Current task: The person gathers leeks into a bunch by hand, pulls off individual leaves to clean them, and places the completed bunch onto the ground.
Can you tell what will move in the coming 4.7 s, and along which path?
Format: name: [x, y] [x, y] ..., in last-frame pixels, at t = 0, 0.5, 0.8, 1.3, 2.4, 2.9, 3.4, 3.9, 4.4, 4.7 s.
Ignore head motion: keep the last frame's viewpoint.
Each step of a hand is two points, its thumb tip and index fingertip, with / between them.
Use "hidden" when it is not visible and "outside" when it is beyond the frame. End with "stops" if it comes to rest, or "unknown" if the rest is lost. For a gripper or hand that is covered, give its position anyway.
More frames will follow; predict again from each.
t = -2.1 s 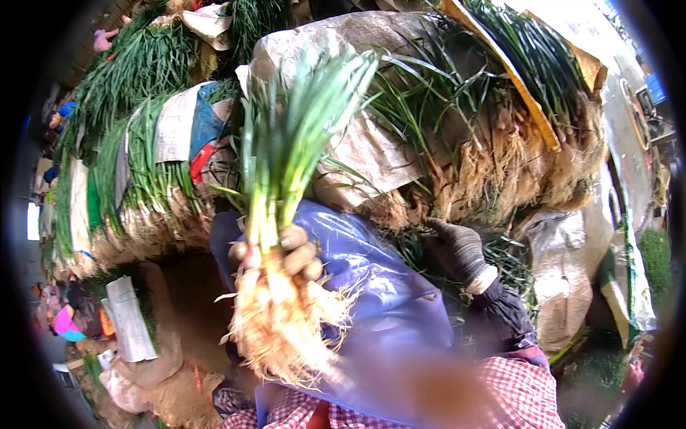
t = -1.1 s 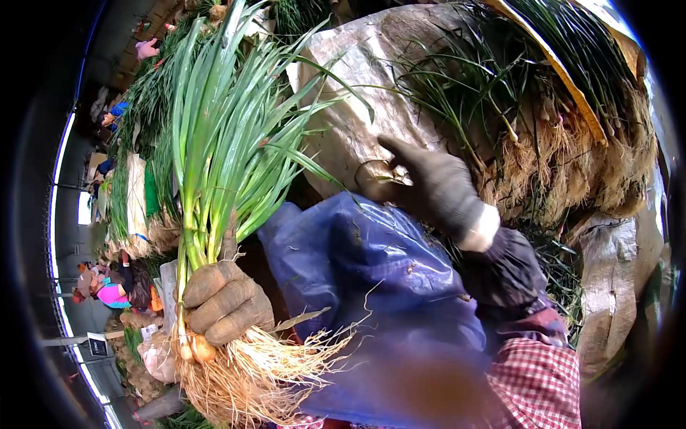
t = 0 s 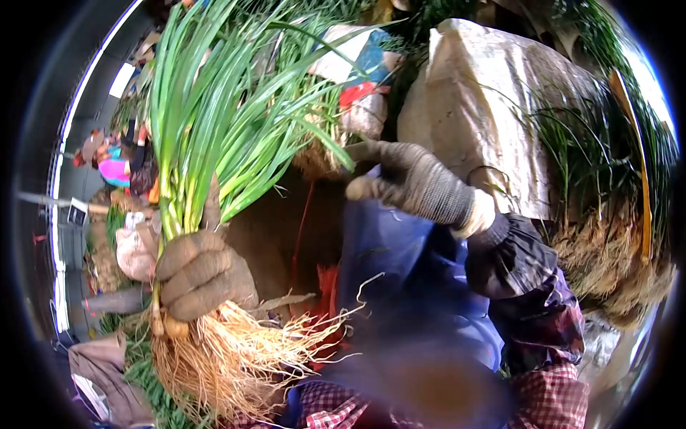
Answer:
large bunch of leeks: [198, 209] [178, 252] [179, 256] [230, 237] [282, 246] [275, 245] [281, 248] stops
small bunch of leeks: hidden hidden hidden hidden hidden hidden hidden [598, 185] [544, 177] [541, 187]
left hand: [143, 296]/[164, 259] [164, 286]/[164, 294] [185, 279]/[176, 285] [232, 242]/[236, 238] [306, 254]/[313, 253] [305, 251]/[304, 251] [310, 267]/[311, 262] [327, 165]/[342, 150] [542, 225]/[542, 233] [530, 228]/[529, 240]
right hand: [357, 196]/[345, 164] [401, 252]/[391, 258] [413, 225]/[410, 228] [488, 191]/[487, 197] [517, 202]/[516, 197] [509, 198]/[510, 196] [525, 232]/[524, 225] [597, 224]/[601, 222] [543, 242]/[542, 237] [538, 224]/[543, 221]

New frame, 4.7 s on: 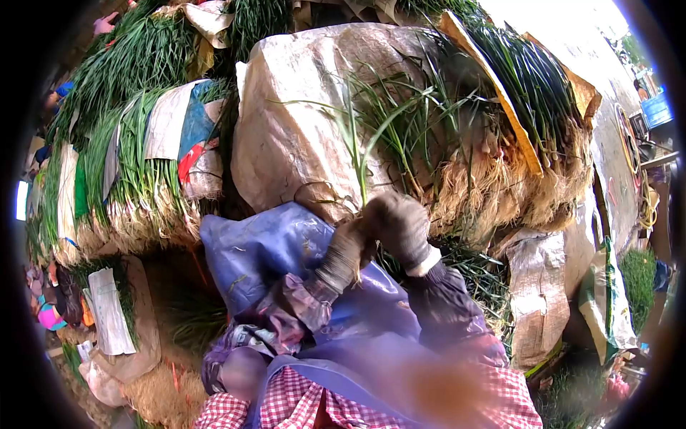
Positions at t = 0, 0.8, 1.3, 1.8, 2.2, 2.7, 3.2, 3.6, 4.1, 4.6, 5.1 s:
small bunch of leeks: [360, 177] [325, 199] [324, 205] [328, 211] [304, 219] [332, 209] [327, 207] [328, 211] [319, 209] [325, 209] [298, 206]
left hand: [366, 219]/[373, 228] [334, 227]/[347, 236] [353, 224]/[368, 224] [353, 234]/[361, 240] [326, 235]/[349, 227] [352, 237]/[358, 234] [343, 235]/[351, 235] [331, 239]/[347, 245] [320, 234]/[338, 242] [330, 241]/[349, 242] [321, 245]/[327, 239]
right hand: [368, 214]/[373, 208] [401, 278]/[406, 269] [374, 221]/[375, 220] [354, 221]/[356, 220] [416, 193]/[420, 191] [361, 225]/[363, 221] [364, 221]/[367, 223] [373, 235]/[377, 214] [388, 260]/[389, 254] [364, 191]/[374, 172] [437, 287]/[432, 280]

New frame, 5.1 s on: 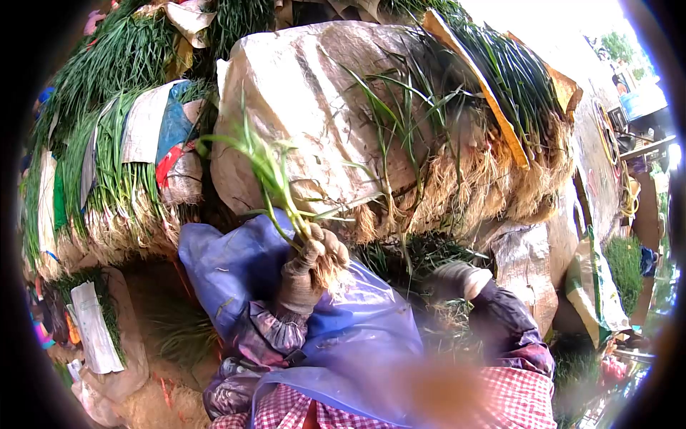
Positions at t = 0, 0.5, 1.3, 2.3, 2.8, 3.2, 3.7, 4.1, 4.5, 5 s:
small bunch of leeks: [287, 204] [292, 210] [317, 210] [323, 212] [321, 214] [323, 217] [329, 211] [323, 211] [264, 197] [305, 160]
left hand: [314, 245]/[320, 239] [330, 239]/[338, 236] [350, 238]/[351, 242] [351, 244]/[345, 243] [353, 246]/[348, 248] [340, 249]/[343, 235] [354, 251]/[357, 249] [344, 243]/[350, 241] [277, 264]/[295, 221] [317, 179]/[333, 172]
right hand: [430, 284]/[425, 277] [374, 202]/[374, 198] [361, 202]/[360, 178] [381, 200]/[381, 202] [396, 221]/[399, 203] [393, 201]/[395, 200] [381, 214]/[388, 209] [373, 268]/[385, 269] [356, 201]/[360, 178] [422, 262]/[426, 256]

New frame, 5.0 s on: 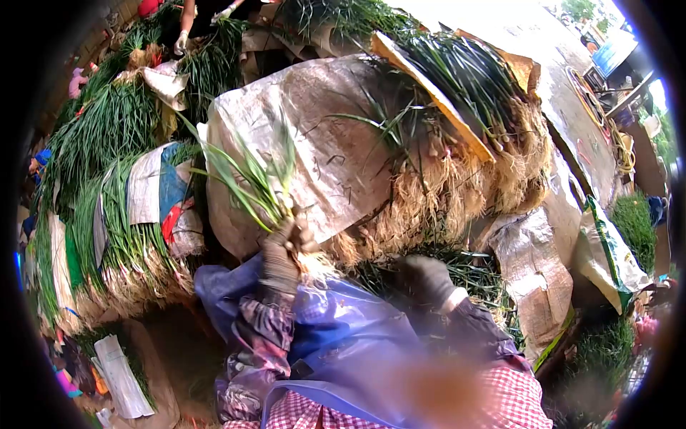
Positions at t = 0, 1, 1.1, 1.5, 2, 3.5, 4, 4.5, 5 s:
small bunch of leeks: [273, 206] [327, 215] [318, 220] [306, 221] [306, 223] [280, 217] [305, 227] [307, 233] [314, 236]
left hand: [285, 220]/[298, 211] [355, 253]/[354, 246] [349, 254]/[348, 245] [327, 251]/[335, 257] [320, 255]/[329, 263] [307, 241]/[314, 232] [335, 254]/[338, 256] [335, 263]/[340, 258] [342, 268]/[341, 258]
right hand: [403, 273]/[406, 267] [348, 202]/[353, 199] [347, 209]/[349, 204] [388, 272]/[390, 264] [348, 240]/[354, 235] [390, 185]/[402, 174] [346, 230]/[347, 231] [351, 231]/[354, 231] [381, 253]/[382, 230]

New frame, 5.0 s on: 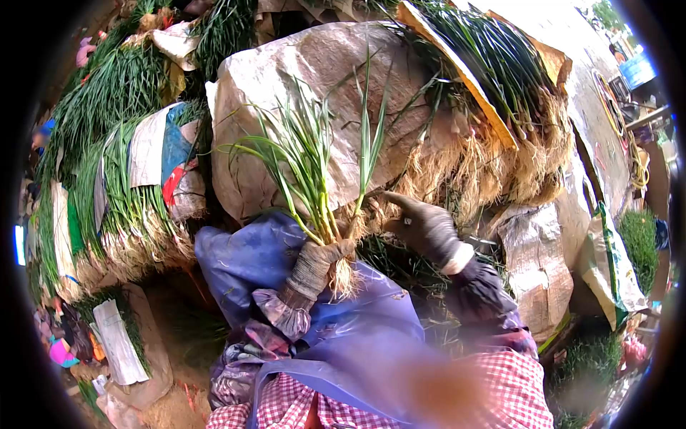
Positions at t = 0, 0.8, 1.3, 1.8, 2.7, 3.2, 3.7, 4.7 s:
small bunch of leeks: [322, 206] [320, 203] [302, 199] [318, 204] [308, 206] [319, 204] [312, 195] [315, 193]
left hand: [349, 243]/[348, 231] [348, 247]/[346, 232] [331, 233]/[332, 228] [332, 240]/[345, 243] [323, 244]/[332, 230] [327, 250]/[335, 249] [342, 229]/[343, 222] [325, 231]/[336, 234]
right hand: [392, 231]/[395, 206] [367, 198]/[375, 202] [363, 224]/[362, 221] [365, 187]/[347, 187] [371, 210]/[368, 209] [378, 183]/[376, 178] [369, 221]/[378, 213] [450, 143]/[458, 143]

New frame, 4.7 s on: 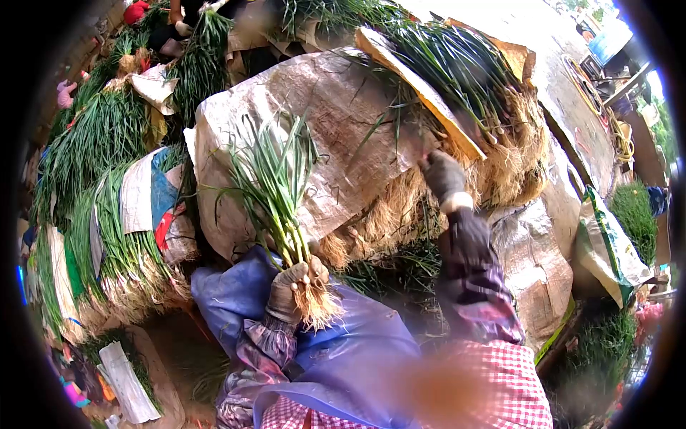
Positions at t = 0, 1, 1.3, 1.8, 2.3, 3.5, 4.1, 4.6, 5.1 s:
small bunch of leeks: [289, 231] [287, 245] [294, 236] [280, 236] [280, 230] [291, 212] [296, 230] [292, 247] [290, 249]
yellow woven sack: [424, 91] [424, 91] [424, 91] [416, 83] [412, 77] [338, 153] [331, 151] stops
left hand: [302, 265]/[314, 266] [298, 271]/[310, 260] [309, 276]/[316, 270] [294, 269]/[308, 255] [301, 266]/[311, 252] [314, 243]/[323, 239] [313, 257]/[321, 270] [309, 272]/[320, 270] [303, 271]/[311, 273]
right hand: [417, 162]/[425, 160] [371, 291]/[376, 284] [329, 219]/[333, 219] [454, 129]/[464, 116] [453, 126]/[456, 124] [349, 222]/[341, 212] [383, 206]/[384, 206] [375, 248]/[375, 237] [360, 249]/[361, 250]

